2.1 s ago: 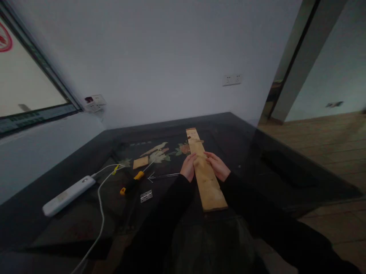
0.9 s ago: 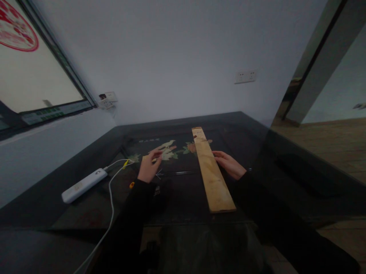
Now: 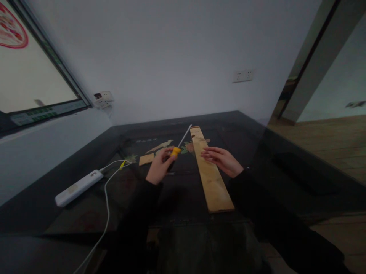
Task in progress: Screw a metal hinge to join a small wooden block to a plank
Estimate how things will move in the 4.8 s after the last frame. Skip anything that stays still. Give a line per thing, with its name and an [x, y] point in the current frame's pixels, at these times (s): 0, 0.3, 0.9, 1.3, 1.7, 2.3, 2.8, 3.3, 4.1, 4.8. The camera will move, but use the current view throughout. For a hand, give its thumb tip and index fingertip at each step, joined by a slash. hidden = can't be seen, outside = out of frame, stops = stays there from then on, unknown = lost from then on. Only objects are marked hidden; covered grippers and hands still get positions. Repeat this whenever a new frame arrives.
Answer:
long wooden plank: [206, 162] [206, 162] [206, 162] [207, 162] [208, 165] [210, 171] stops
yellow and black screwdriver: [174, 155] [202, 153] [223, 146] [230, 152] [231, 157] [231, 162] stops
bunch of metal screws: [158, 175] [158, 175] [158, 175] [158, 175] [158, 175] [158, 175] [158, 175] [156, 175] [192, 183] [192, 183]
left hand: [176, 156]/[174, 151] [204, 152]/[197, 151] [208, 162]/[208, 161] [217, 177]/[225, 176] [218, 183]/[227, 182] [220, 190]/[230, 189] [155, 171]/[159, 165] [155, 180]/[157, 172] [191, 184]/[192, 183] [190, 185]/[191, 181]
right hand: [208, 153]/[205, 150] [206, 155]/[203, 151] [222, 142]/[219, 143] [227, 153]/[226, 146] [229, 159]/[225, 151] [230, 163]/[226, 156] [228, 165]/[226, 156] [222, 161]/[221, 154] [209, 162]/[206, 162] [209, 162]/[206, 163]

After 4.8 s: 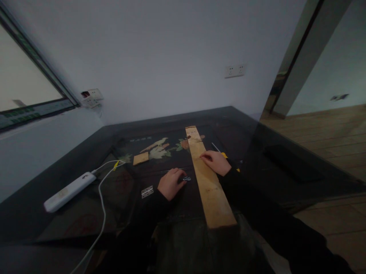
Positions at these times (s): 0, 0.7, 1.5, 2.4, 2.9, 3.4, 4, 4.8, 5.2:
metal hinge: [147, 192] [147, 192] [150, 189] [187, 157] [191, 156] [196, 151] [197, 151] [190, 158] [190, 158]
small wooden block: [141, 158] [141, 158] [141, 158] [141, 158] [142, 158] [162, 153] [181, 147] stops
left hand: [184, 182]/[185, 178] [142, 196]/[140, 190] [150, 190]/[148, 189] [188, 154]/[187, 157] [141, 158]/[139, 154] [164, 157]/[164, 151] [180, 151]/[182, 145] [189, 157]/[188, 159] [190, 158]/[189, 157]
right hand: [203, 158]/[200, 159] [201, 158]/[199, 159] [201, 159]/[199, 159] [187, 155]/[192, 157] [190, 154]/[193, 156] [194, 150]/[198, 150] [195, 149]/[199, 148] [189, 159]/[192, 155] [188, 159]/[192, 157]

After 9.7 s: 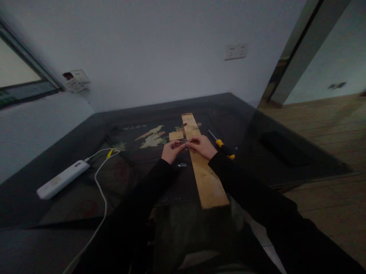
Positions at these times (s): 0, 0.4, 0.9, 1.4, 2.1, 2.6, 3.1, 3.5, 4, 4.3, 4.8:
metal hinge: [185, 145] [180, 145] [180, 145] [179, 145] [180, 147] [189, 149] [191, 151] [184, 146] [186, 147] stops
metal screw: hidden hidden hidden [182, 157] [197, 136] [196, 138] [196, 139] [198, 138] [195, 136] [191, 137] [191, 137]
left hand: [187, 145]/[182, 144] [183, 146]/[178, 143] [183, 147]/[180, 143] [183, 148]/[180, 143] [185, 147]/[181, 145] [193, 148]/[191, 147] [194, 151]/[191, 150] [188, 145]/[183, 146] [193, 145]/[188, 147] [192, 144]/[189, 147] [191, 145]/[188, 144]
right hand: [185, 144]/[187, 146] [185, 154]/[187, 153] [184, 167]/[185, 164] [184, 161]/[184, 160] [197, 138]/[198, 139] [196, 139]/[197, 140] [197, 140]/[197, 141] [199, 138]/[200, 138] [193, 135]/[196, 134] [190, 139]/[190, 136] [192, 138]/[189, 136]

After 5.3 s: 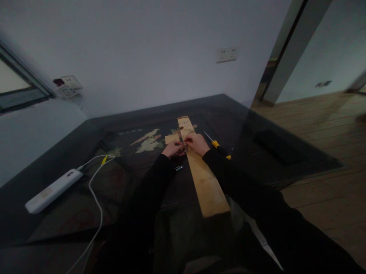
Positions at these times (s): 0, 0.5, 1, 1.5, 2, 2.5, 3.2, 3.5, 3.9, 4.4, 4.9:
yellow and black screwdriver: [217, 145] [217, 145] [217, 145] [217, 145] [217, 145] [217, 145] [217, 145] [219, 144] [205, 118] [211, 126] [209, 128]
right hand: [186, 142]/[184, 142] [186, 143]/[183, 143] [186, 143]/[183, 143] [187, 143]/[184, 143] [187, 143]/[183, 143] [187, 143]/[183, 143] [212, 155]/[217, 139] [219, 147]/[218, 137] [211, 120]/[218, 114] [217, 119]/[221, 117] [214, 120]/[218, 116]

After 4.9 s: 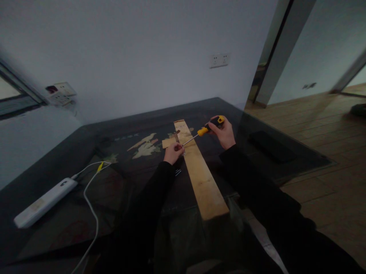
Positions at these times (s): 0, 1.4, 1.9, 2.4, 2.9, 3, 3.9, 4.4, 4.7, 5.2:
yellow and black screwdriver: [204, 131] [178, 125] stops
right hand: [209, 124]/[213, 120] [167, 120]/[173, 113] [163, 112]/[172, 105] [163, 113]/[170, 107] [168, 114]/[171, 108] [165, 115]/[172, 106] [171, 120]/[170, 115] [171, 120]/[170, 115] [165, 117]/[172, 111] [168, 117]/[171, 113]

